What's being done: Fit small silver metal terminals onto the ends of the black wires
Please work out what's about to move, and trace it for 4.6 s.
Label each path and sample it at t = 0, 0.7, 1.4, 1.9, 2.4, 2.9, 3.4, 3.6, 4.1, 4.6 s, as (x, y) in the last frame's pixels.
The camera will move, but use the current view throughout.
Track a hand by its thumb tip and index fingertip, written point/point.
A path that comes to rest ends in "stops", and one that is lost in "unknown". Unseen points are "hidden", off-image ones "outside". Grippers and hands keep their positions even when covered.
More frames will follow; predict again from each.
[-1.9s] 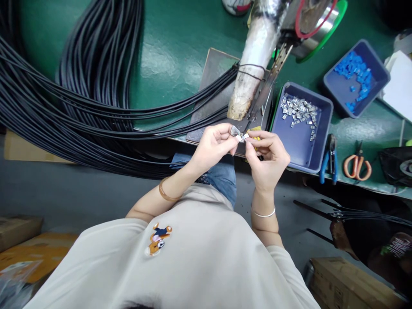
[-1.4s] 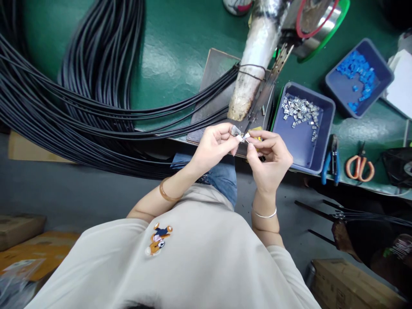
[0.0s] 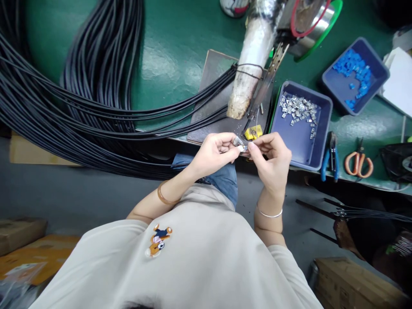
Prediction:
small silver metal terminal: (245, 148) (243, 153) (243, 139) (244, 137) (245, 137) (245, 137) (244, 140) (244, 146) (248, 156) (245, 155)
black wire: (225, 150) (222, 153) (223, 141) (224, 138) (224, 139) (225, 141) (224, 144) (222, 151) (231, 159) (223, 156)
left hand: (244, 153)/(238, 155) (242, 155)/(237, 157) (242, 140)/(237, 145) (242, 138)/(241, 142) (242, 140)/(239, 143) (241, 139)/(242, 143) (240, 142)/(241, 145) (240, 149)/(237, 152) (237, 156)/(242, 157) (243, 159)/(236, 162)
right hand: (249, 145)/(253, 147) (246, 150)/(250, 153) (244, 150)/(244, 148) (244, 145)/(245, 145) (245, 147)/(245, 147) (245, 144)/(245, 143) (245, 148)/(247, 149) (269, 146)/(270, 151) (255, 147)/(257, 151) (256, 153)/(256, 153)

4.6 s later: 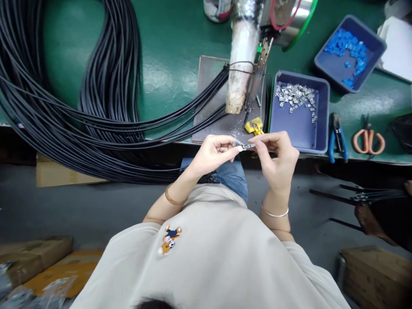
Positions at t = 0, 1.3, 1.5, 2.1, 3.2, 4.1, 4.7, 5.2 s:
left hand: (247, 149)/(241, 153) (241, 147)/(243, 149) (245, 148)/(241, 152) (244, 146)/(242, 148) (242, 147)/(237, 150) (240, 147)/(239, 151) (236, 146)/(234, 151) (241, 147)/(237, 152)
right hand: (259, 142)/(259, 142) (245, 143)/(247, 147) (252, 138)/(254, 141) (250, 140)/(249, 147) (246, 145)/(241, 139) (245, 148)/(246, 148) (246, 144)/(248, 142) (248, 141)/(249, 141)

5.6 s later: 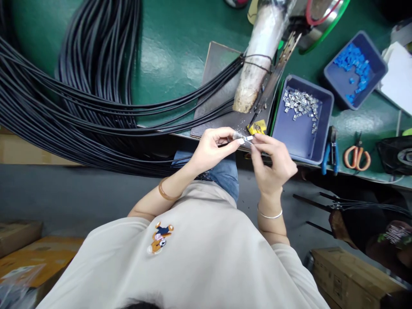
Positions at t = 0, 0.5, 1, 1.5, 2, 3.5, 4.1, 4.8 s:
small silver metal terminal: (250, 138) (250, 132) (251, 129) (251, 129) (251, 129) (251, 133) (250, 146) (251, 133)
black wire: (225, 143) (229, 136) (229, 134) (229, 135) (230, 135) (229, 135) (229, 148) (229, 135)
left hand: (248, 145)/(243, 145) (250, 135)/(243, 138) (250, 131)/(244, 135) (250, 132)/(244, 136) (253, 132)/(243, 137) (252, 137)/(246, 140) (252, 148)/(243, 152) (251, 135)/(243, 140)
right hand: (254, 148)/(254, 146) (252, 142)/(254, 142) (253, 140)/(255, 139) (252, 141)/(254, 141) (253, 141)/(254, 143) (256, 141)/(257, 140) (255, 145)/(255, 147) (252, 143)/(254, 143)

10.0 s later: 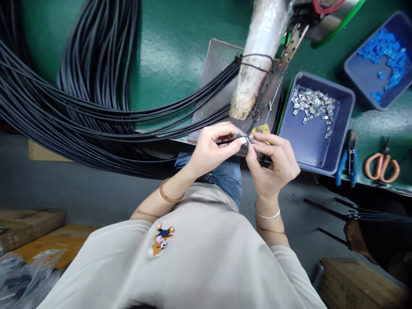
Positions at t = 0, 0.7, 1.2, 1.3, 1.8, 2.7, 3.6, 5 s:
small silver metal terminal: (250, 138) (248, 143) (248, 139) (249, 139) (250, 137) (251, 145) (250, 153) (251, 142)
black wire: (226, 142) (225, 147) (226, 144) (226, 142) (227, 139) (226, 152) (223, 158) (227, 143)
left hand: (246, 141)/(243, 145) (244, 148)/(240, 151) (243, 144)/(243, 148) (243, 144)/(242, 147) (244, 139)/(243, 143) (243, 153)/(240, 159) (243, 160)/(243, 163) (252, 146)/(245, 149)
right hand: (250, 148)/(251, 148) (249, 151)/(250, 153) (250, 149)/(250, 151) (250, 148)/(250, 150) (251, 144)/(251, 146) (276, 157)/(281, 153) (257, 156)/(253, 156) (253, 150)/(253, 149)

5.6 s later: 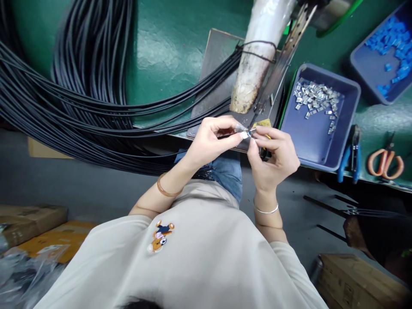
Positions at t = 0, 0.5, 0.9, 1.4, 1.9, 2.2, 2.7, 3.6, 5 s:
small silver metal terminal: (250, 133) (251, 133) (250, 132) (249, 135) (250, 136) (251, 133) (251, 132) (251, 142) (390, 183)
black wire: (227, 135) (227, 136) (226, 135) (225, 138) (226, 141) (227, 137) (227, 137) (227, 147) (405, 191)
left hand: (253, 136)/(246, 141) (255, 139)/(241, 143) (253, 137)/(244, 140) (251, 139)/(240, 143) (252, 141)/(243, 145) (255, 136)/(242, 142) (253, 135)/(245, 139) (254, 151)/(245, 150) (223, 164)/(228, 156)
right hand: (253, 142)/(253, 143) (251, 144)/(253, 144) (251, 142)/(254, 144) (250, 145)/(253, 147) (251, 148)/(253, 151) (253, 144)/(253, 146) (252, 144)/(255, 145) (252, 152)/(256, 153) (399, 186)/(406, 182)

